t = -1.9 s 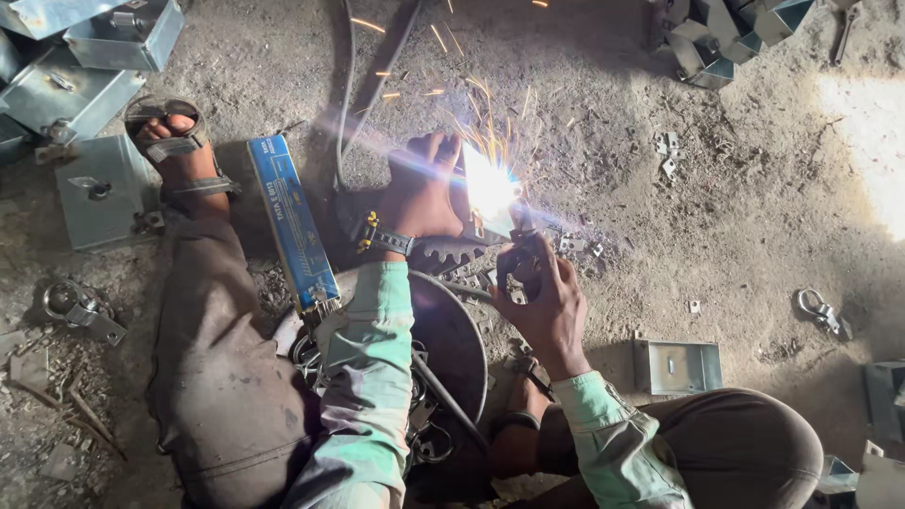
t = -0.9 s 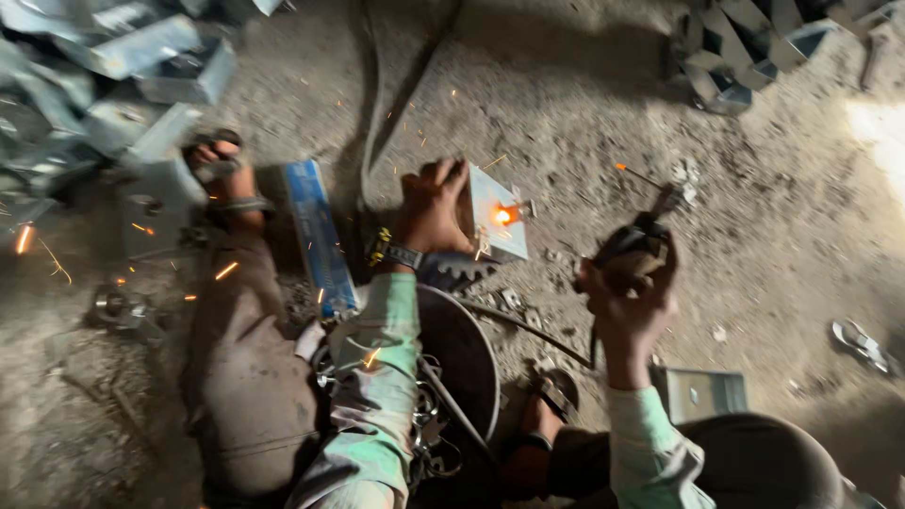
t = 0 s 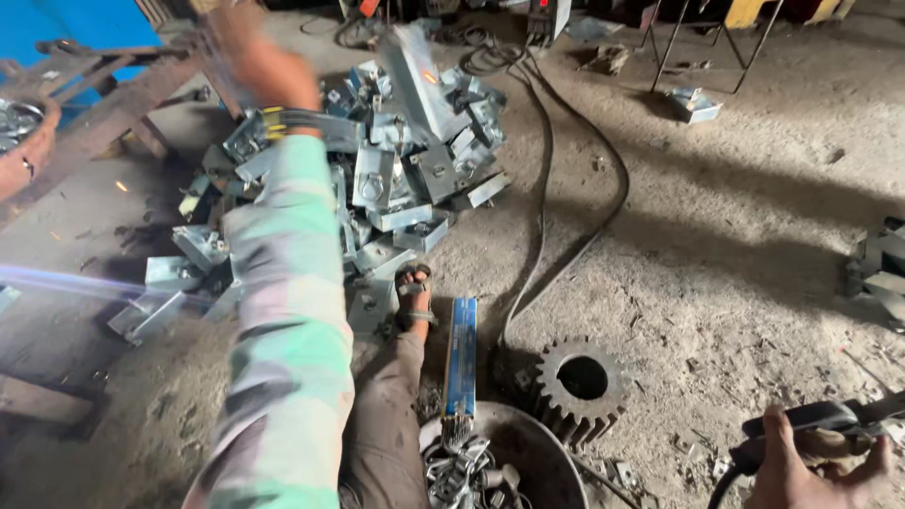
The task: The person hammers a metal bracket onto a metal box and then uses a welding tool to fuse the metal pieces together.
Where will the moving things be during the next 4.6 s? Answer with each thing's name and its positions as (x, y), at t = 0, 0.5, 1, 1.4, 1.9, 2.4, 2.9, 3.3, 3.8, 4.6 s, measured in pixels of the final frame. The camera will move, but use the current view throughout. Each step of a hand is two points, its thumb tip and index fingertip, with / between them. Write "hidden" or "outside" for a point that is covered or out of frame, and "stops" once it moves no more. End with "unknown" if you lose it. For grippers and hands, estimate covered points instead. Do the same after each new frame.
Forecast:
galvanized metal box with green-tinted inside: hidden hidden hidden outside outside outside (571, 362) (568, 351) stops
welding electrode holder: (824, 428) (673, 463) (631, 471) stops
left hand: (377, 142)/(356, 100) (504, 339)/(491, 321) (525, 432)/(524, 412) (519, 425)/(522, 407) (524, 429)/(528, 419) (511, 455)/(502, 441) (521, 461)/(512, 447) (516, 450)/(509, 443) (505, 456)/(495, 435) (508, 370)/(506, 366)
right hand: (770, 415)/(869, 433) (691, 439)/(684, 437) (653, 445)/(654, 448) outside outside outside (556, 415)/(556, 402) (570, 394)/(581, 380) (597, 449)/(599, 447) outside

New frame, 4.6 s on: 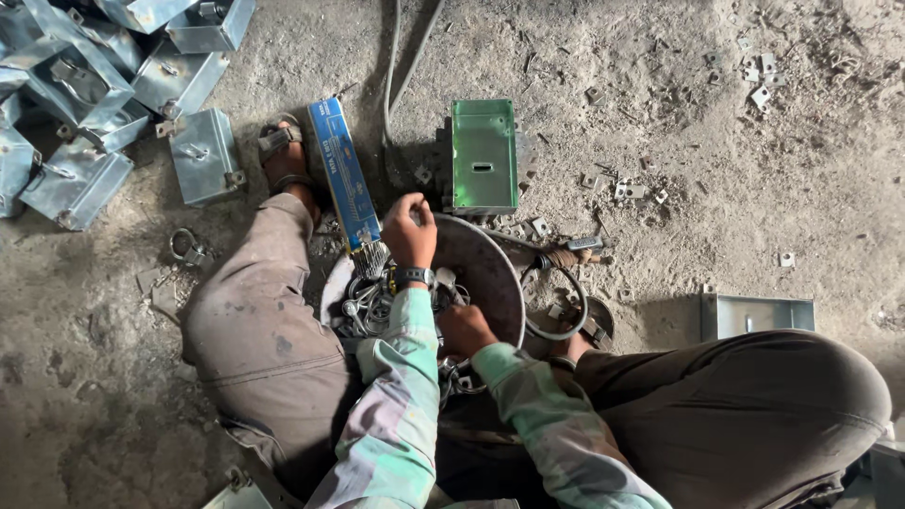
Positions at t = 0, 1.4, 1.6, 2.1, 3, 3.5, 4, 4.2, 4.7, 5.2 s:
ball-peen hammer: (447, 290) (447, 290) (447, 290) (447, 290) (447, 290) (447, 290) (447, 290) (447, 290) (463, 320) (512, 282)
metal ring with bracket: hidden (459, 256) (476, 195) (484, 168) (476, 162) (484, 148) (488, 159) (490, 160) (484, 162) (479, 162)
left hand: (424, 205)/(420, 201) (391, 182)/(389, 176) (407, 183)/(406, 177) (412, 186)/(412, 179) (412, 189)/(409, 179) (409, 184)/(408, 175) (471, 196)/(483, 180) (489, 208)/(492, 169) (487, 195)/(481, 195) (487, 193)/(478, 198)
right hand: (442, 353)/(448, 335) (452, 256)/(442, 239) (484, 176)/(474, 178) (492, 140)/(486, 145) (490, 144)/(475, 153) (479, 162)/(463, 155) (481, 194)/(480, 182) (487, 197)/(489, 179) (454, 331)/(473, 310) (506, 319)/(513, 305)

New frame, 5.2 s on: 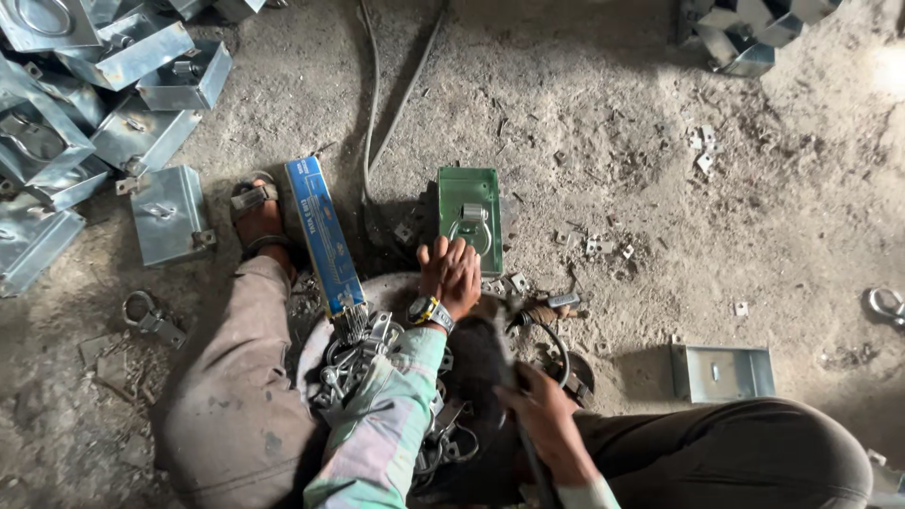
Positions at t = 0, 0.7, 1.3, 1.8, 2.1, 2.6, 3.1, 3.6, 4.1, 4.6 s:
ball-peen hammer: (501, 346) (500, 240) (498, 246) (599, 218) (505, 242) (511, 246) (516, 236) (589, 233) (604, 230) (530, 237)
metal ring with bracket: (471, 226) (473, 227) (474, 232) (478, 230) (484, 241) (483, 239) (488, 236) (478, 232) (482, 229) (485, 237)
left hand: (479, 257)/(469, 261) (484, 265)/(473, 258) (484, 261)/(477, 270) (483, 258)/(477, 264) (484, 264)/(479, 265) (489, 266)/(479, 269) (490, 269)/(480, 265) (493, 260)/(483, 260) (491, 263)/(489, 260) (497, 265)/(492, 269)
right hand: (495, 386)/(501, 368) (508, 295)/(522, 263) (503, 294)/(517, 265) (562, 288)/(595, 258) (516, 289)/(529, 253) (516, 289)/(533, 256) (523, 282)/(534, 254) (564, 303)/(604, 273) (569, 294)/(601, 264) (522, 291)/(534, 260)

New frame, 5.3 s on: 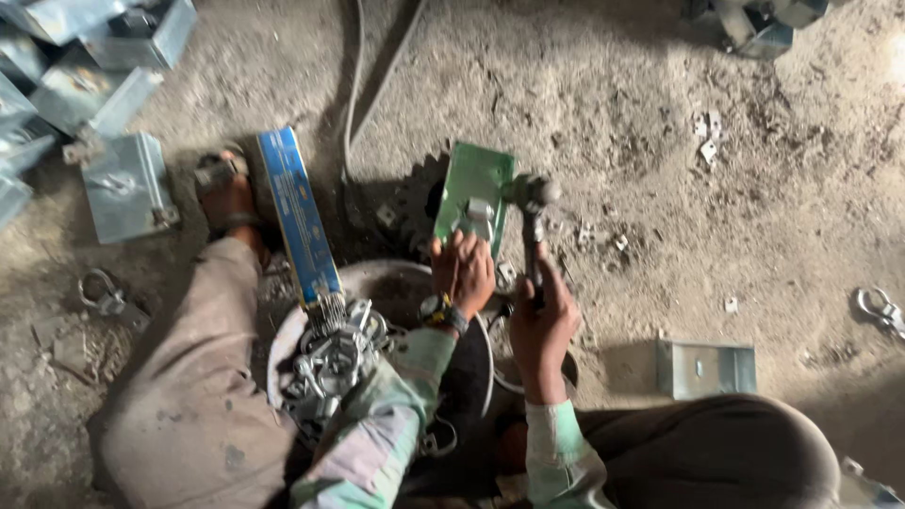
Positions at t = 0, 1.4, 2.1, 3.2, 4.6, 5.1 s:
galvanized metal box with green-tinted inside: (474, 198) (477, 201) (452, 176) (524, 281) (466, 183) (440, 176)
ball-peen hammer: (532, 226) (530, 246) (580, 248) (623, 266) (511, 265) (530, 273)
metal ring with bracket: (477, 219) (469, 222) (479, 203) (526, 287) hidden (454, 218)
left hand: (487, 245)/(481, 250) (474, 247)/(470, 253) (460, 169)/(449, 144) (457, 200)/(485, 275) (464, 199)/(452, 167) (450, 187)/(430, 153)
right hand: (528, 277)/(541, 249) (519, 281)/(532, 257) (538, 274)/(549, 263) (552, 291)/(587, 283) (496, 294)/(511, 268) (504, 291)/(515, 268)

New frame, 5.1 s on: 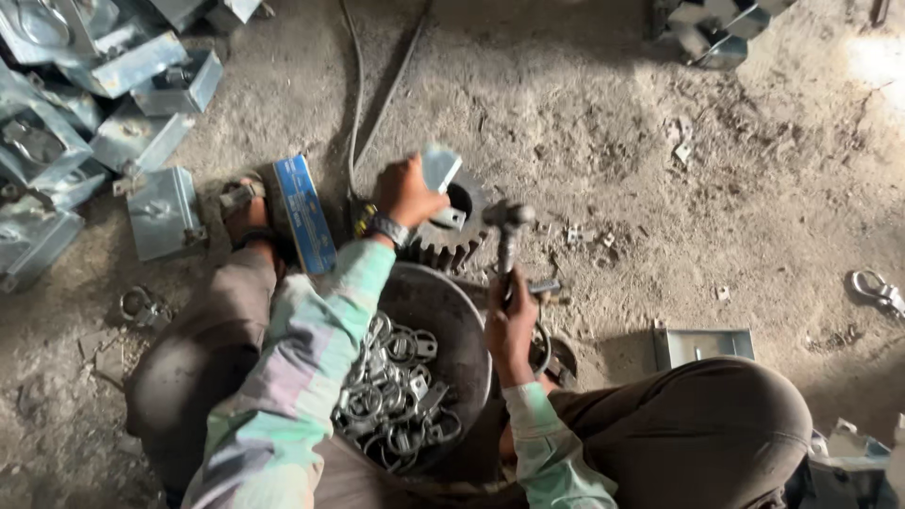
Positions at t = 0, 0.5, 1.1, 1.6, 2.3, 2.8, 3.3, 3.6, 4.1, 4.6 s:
galvanized metal box with green-tinted inside: (433, 181) (426, 182) (435, 220) (450, 211) (450, 204) (450, 193) stops
welding electrode holder: (542, 293) (542, 293) (542, 293) (542, 293) (541, 280) (498, 225) (484, 219) stops
ball-peen hammer: (506, 247) (499, 248) hidden hidden (422, 353) stops
metal ring with bracket: (448, 218) (450, 209) (437, 212) (447, 207) (451, 197) (451, 182) (450, 183) (450, 184) hidden hidden
left hand: (442, 190)/(424, 162) (436, 186)/(421, 155) (432, 242)/(414, 250) (462, 237)/(425, 188) (446, 186)/(446, 184) (441, 179)/(445, 175) (441, 179)/(440, 178) stops
right hand: (496, 279)/(506, 258) (490, 281)/(500, 266) (411, 367)/(408, 368) (445, 352)/(457, 349) (537, 274)/(547, 266) (461, 242)/(512, 228) (447, 238)/(491, 226) (447, 234)/(491, 224) (453, 238)/(485, 226) (453, 241)/(484, 228)

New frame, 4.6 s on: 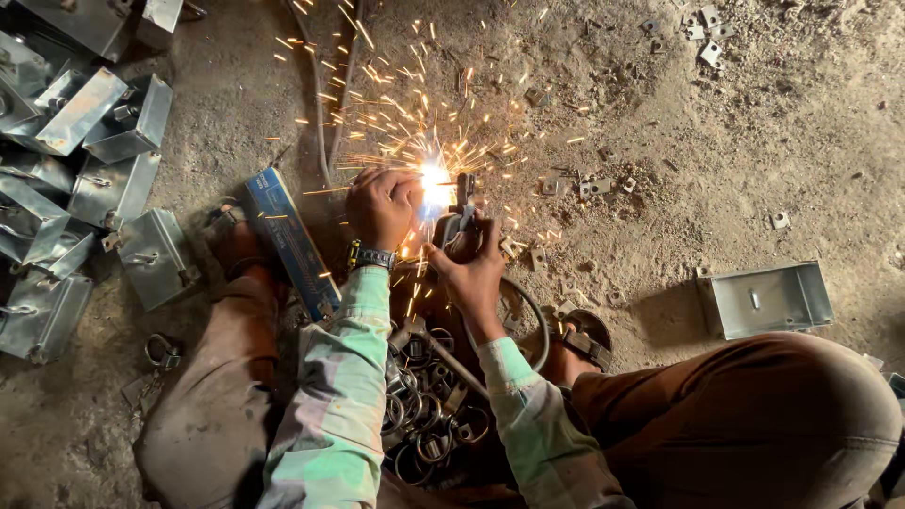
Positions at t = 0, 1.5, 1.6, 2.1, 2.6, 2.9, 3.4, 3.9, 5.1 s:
galvanized metal box with green-tinted inside: (421, 191) (417, 207) (419, 207) (416, 209) (346, 163) (368, 158) (429, 209) (421, 213) (415, 211)
welding electrode holder: (455, 222) (564, 239) (577, 257) (562, 288) (578, 263) (570, 264) (508, 252) (465, 254) (463, 251)
metal ring with bracket: hidden (414, 193) (420, 195) (416, 194) (335, 135) (351, 126) (430, 192) (425, 206) hidden
left hand: (405, 178)/(404, 179) (427, 206)/(371, 194) (453, 233)/(377, 228) (459, 230)/(391, 235) (305, 228)/(368, 195) (319, 220)/(375, 188) (412, 255)/(349, 194) (399, 261)/(356, 188) (396, 263)/(351, 190)
right hand: (430, 247)/(465, 223) (535, 231)/(585, 223) (558, 236)/(606, 233) (573, 250)/(621, 247) (601, 239)/(622, 239) (588, 239)/(609, 233) (494, 256)/(529, 229) (439, 277)/(476, 244) (429, 277)/(462, 246)

